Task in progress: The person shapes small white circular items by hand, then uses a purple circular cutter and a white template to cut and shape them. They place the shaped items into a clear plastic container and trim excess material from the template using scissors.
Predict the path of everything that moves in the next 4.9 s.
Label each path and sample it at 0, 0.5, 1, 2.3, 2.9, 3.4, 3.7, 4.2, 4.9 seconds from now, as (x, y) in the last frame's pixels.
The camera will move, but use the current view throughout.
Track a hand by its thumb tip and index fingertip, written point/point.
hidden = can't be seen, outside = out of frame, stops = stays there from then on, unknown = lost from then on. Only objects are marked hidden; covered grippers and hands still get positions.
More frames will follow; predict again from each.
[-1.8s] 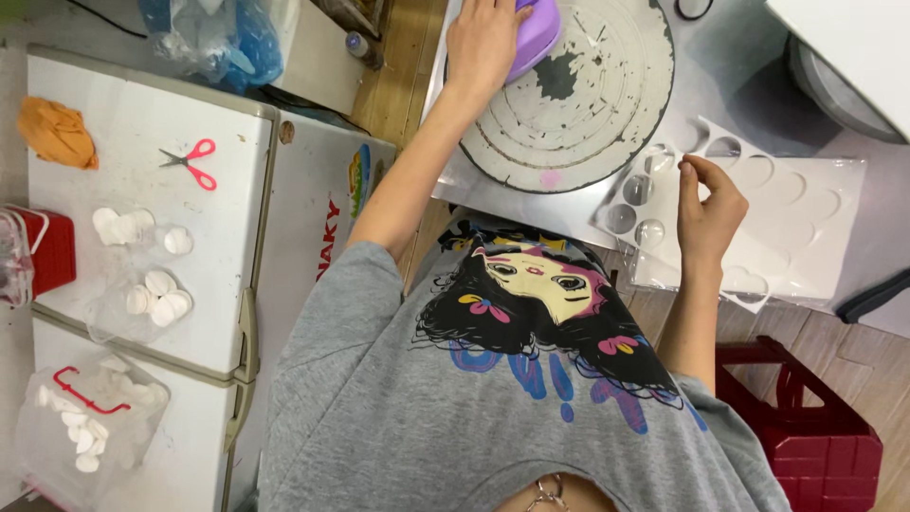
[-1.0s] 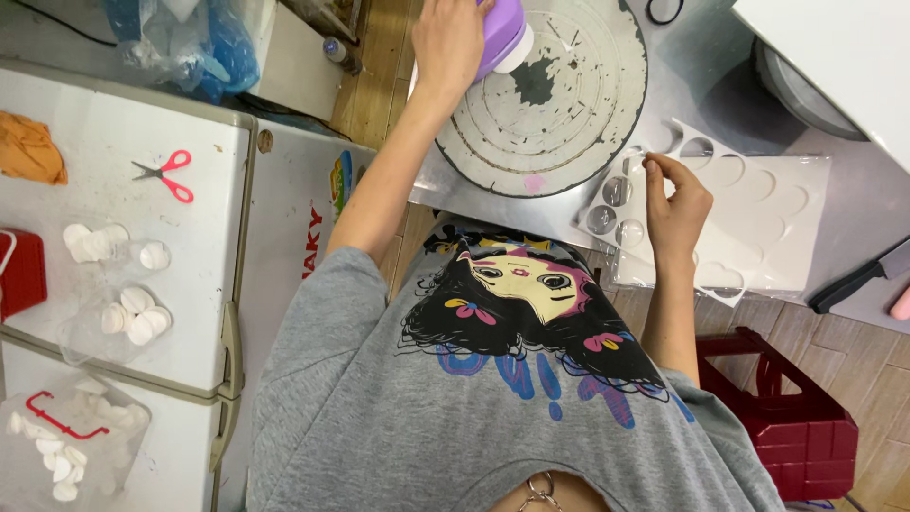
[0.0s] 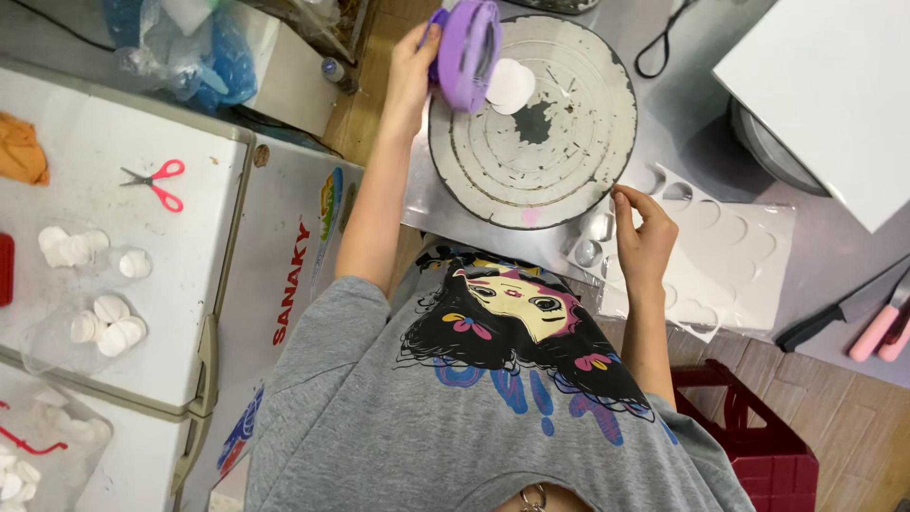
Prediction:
purple circle punch: (466, 54) (515, 190) (529, 186) stops
small stack of white discs: (509, 85) (509, 85) (499, 89) (582, 192) (505, 181) (274, 187) (182, 206) (154, 198) (47, 185)
white crescent-shaped scrap: hidden hidden hidden hidden hidden (185, 140) (133, 160) (112, 145) (112, 145)
left hand: (441, 33)/(453, 25) (523, 199)/(532, 160) (485, 199)/(472, 163) (572, 201)/(597, 167) (494, 190)/(476, 174) (189, 151)/(164, 152) (128, 160)/(122, 159) (118, 161)/(126, 156) (64, 178)/(45, 157)
right hand: (620, 194)/(618, 186) (564, 100)/(574, 83) (495, 110)/(519, 69) (572, 202)/(601, 200) (521, 194)/(537, 188) (305, 203)/(319, 188) (224, 220)/(233, 203) (197, 214)/(203, 193) (127, 186)/(134, 137)

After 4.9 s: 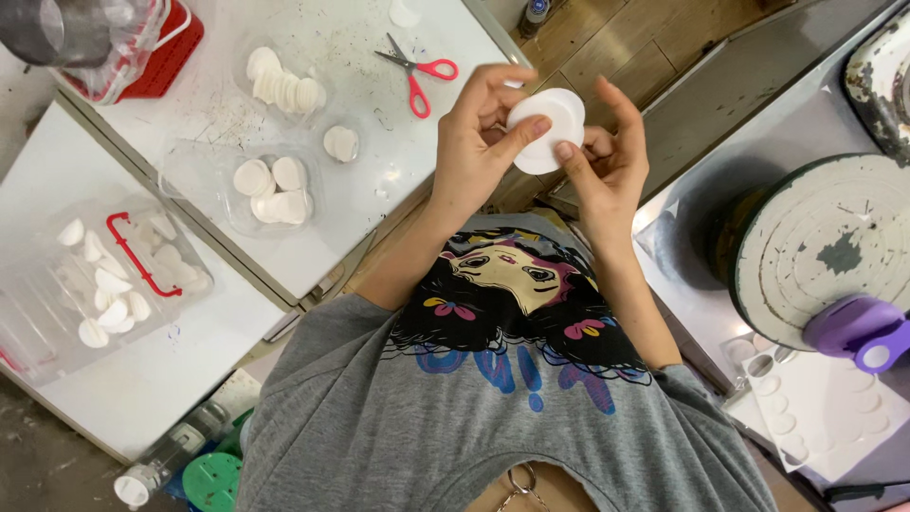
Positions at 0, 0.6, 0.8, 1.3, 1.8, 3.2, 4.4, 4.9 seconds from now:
small stack of white discs: (545, 129) (695, 216) (771, 275) outside outside (402, 205) (284, 208) (255, 212)
left hand: (544, 121)/(526, 80) (708, 229)/(706, 210) (764, 310)/(803, 284) (896, 426)/outside outside (381, 226)/(364, 226) (289, 248)/(242, 242) (262, 235)/(217, 234)
right hand: (562, 149)/(595, 98) (740, 233)/(682, 186) (806, 288)/(750, 250) (886, 408)/(900, 403) (907, 438)/outside (403, 252)/(410, 219) (315, 234)/(311, 206) (298, 236)/(280, 217)

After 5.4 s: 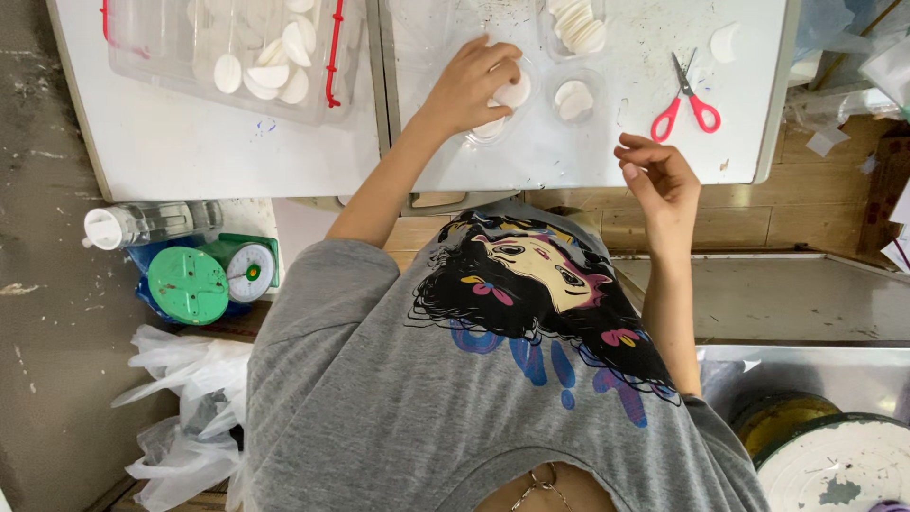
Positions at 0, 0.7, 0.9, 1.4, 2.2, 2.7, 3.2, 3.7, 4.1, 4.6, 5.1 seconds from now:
thick stack of white discs: (486, 128) (486, 128) (486, 128) (486, 128) (486, 128) (486, 128) (486, 128) (486, 117) (490, 123) (509, 102) (538, 95)
left hand: (508, 111)/(505, 82) (507, 103)/(509, 98) (486, 85)/(485, 75) (475, 79)/(485, 52) (464, 108)/(453, 73) (482, 116)/(453, 84) (487, 124)/(457, 87) (486, 131)/(476, 91) (487, 142)/(480, 96) (514, 126)/(499, 78) (542, 120)/(541, 63)
right hand: (627, 167)/(630, 155) (595, 185)/(596, 175) (589, 189)/(591, 180) (578, 188)/(577, 179) (559, 184)/(559, 177) (548, 186)/(547, 179) (552, 188)/(552, 180) (562, 189)/(561, 181) (561, 189)/(561, 181) (585, 104)/(543, 98) (577, 61)/(533, 30)

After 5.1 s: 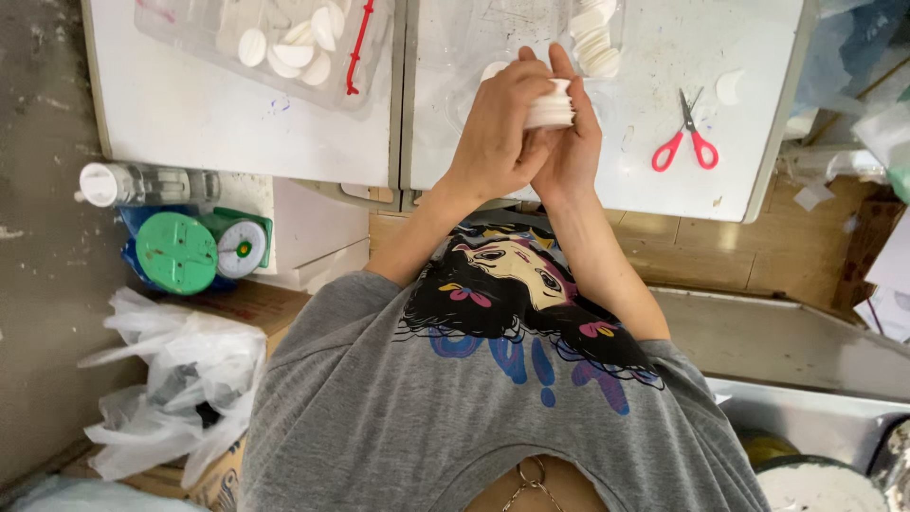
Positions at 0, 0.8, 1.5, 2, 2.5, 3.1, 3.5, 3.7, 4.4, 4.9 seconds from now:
thick stack of white discs: (549, 104) (483, 92) (472, 121) (468, 112) (464, 103) stops
left hand: (550, 130)/(556, 74) (475, 98)/(456, 57) (477, 156)/(437, 119) (473, 140)/(453, 66) (463, 119)/(460, 103) (459, 112)/(458, 100) (462, 110)/(459, 91) (465, 109)/(458, 99) (461, 125)/(468, 54) (469, 116)/(479, 47)
right hand: (589, 79)/(551, 45) (531, 92)/(518, 55) (483, 119)/(470, 98) (487, 88)/(480, 73) (508, 140)/(504, 133) (468, 161)/(489, 155) (474, 155)/(481, 142) (476, 157)/(489, 156) (492, 125)/(486, 117) (536, 131)/(545, 119)

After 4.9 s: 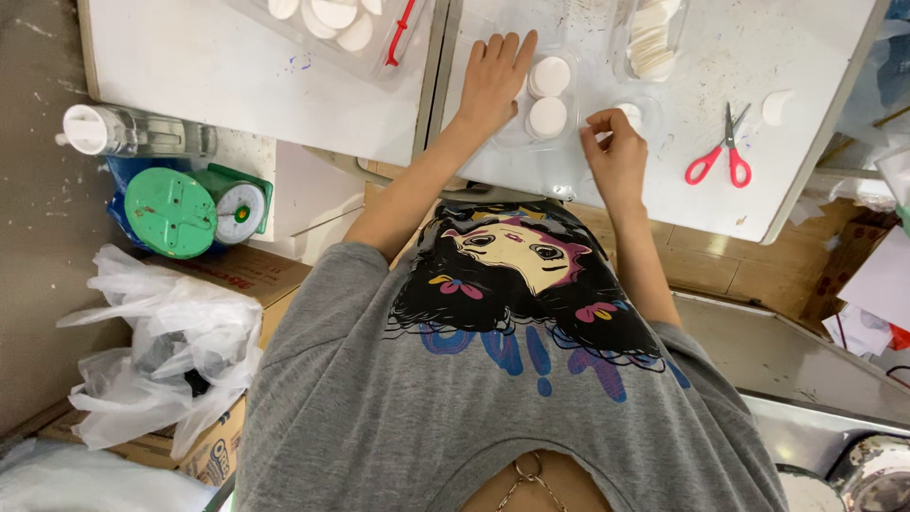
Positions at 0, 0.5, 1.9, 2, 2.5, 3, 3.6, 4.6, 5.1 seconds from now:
clear plastic clamshell container: (530, 94) (527, 98) (511, 106) (510, 103) (514, 101) (516, 100) (540, 87) stops
left hand: (506, 102)/(532, 30) (538, 134)/(522, 116) (510, 129)/(502, 113) (512, 126)/(504, 111) (520, 124)/(518, 87) (498, 117)/(499, 95) (528, 142)/(544, 123) outside outside
right hand: (581, 130)/(592, 119) (555, 144)/(565, 123) (536, 149)/(533, 130) (536, 148)/(533, 131) (537, 149)/(534, 130) (543, 146)/(540, 132) (573, 184)/(568, 170) outside outside

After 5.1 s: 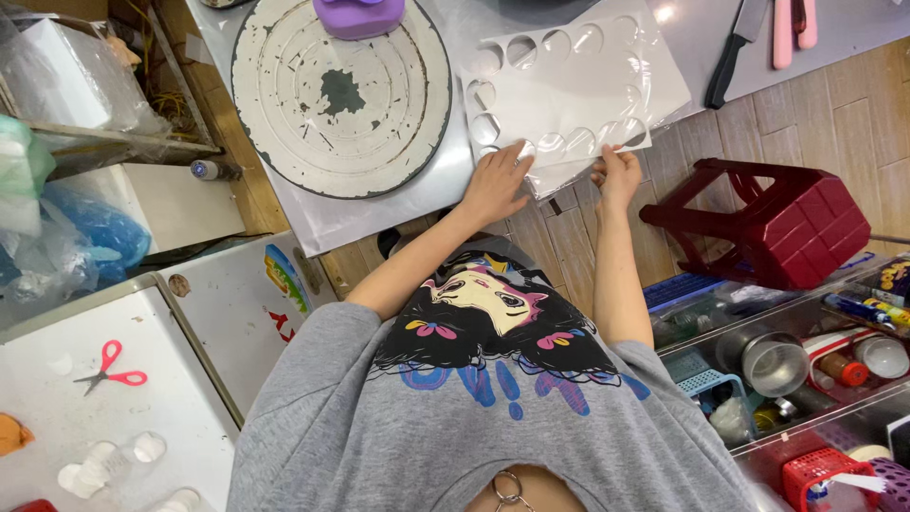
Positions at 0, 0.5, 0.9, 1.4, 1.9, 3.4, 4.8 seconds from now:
white sheet with circular holes: (559, 92) (556, 86) (566, 102) (505, 113) (194, 201) outside outside
left hand: (524, 201)/(529, 157) (522, 200)/(528, 156) (509, 193)/(509, 169) (424, 148)/(427, 118) (206, 303)/(209, 279) outside outside
right hand: (609, 139)/(611, 143) (585, 107)/(599, 107) (612, 117)/(622, 109) (561, 83)/(569, 67) (230, 130)/(222, 99) (11, 439)/(2, 428) (64, 359)/(48, 358)

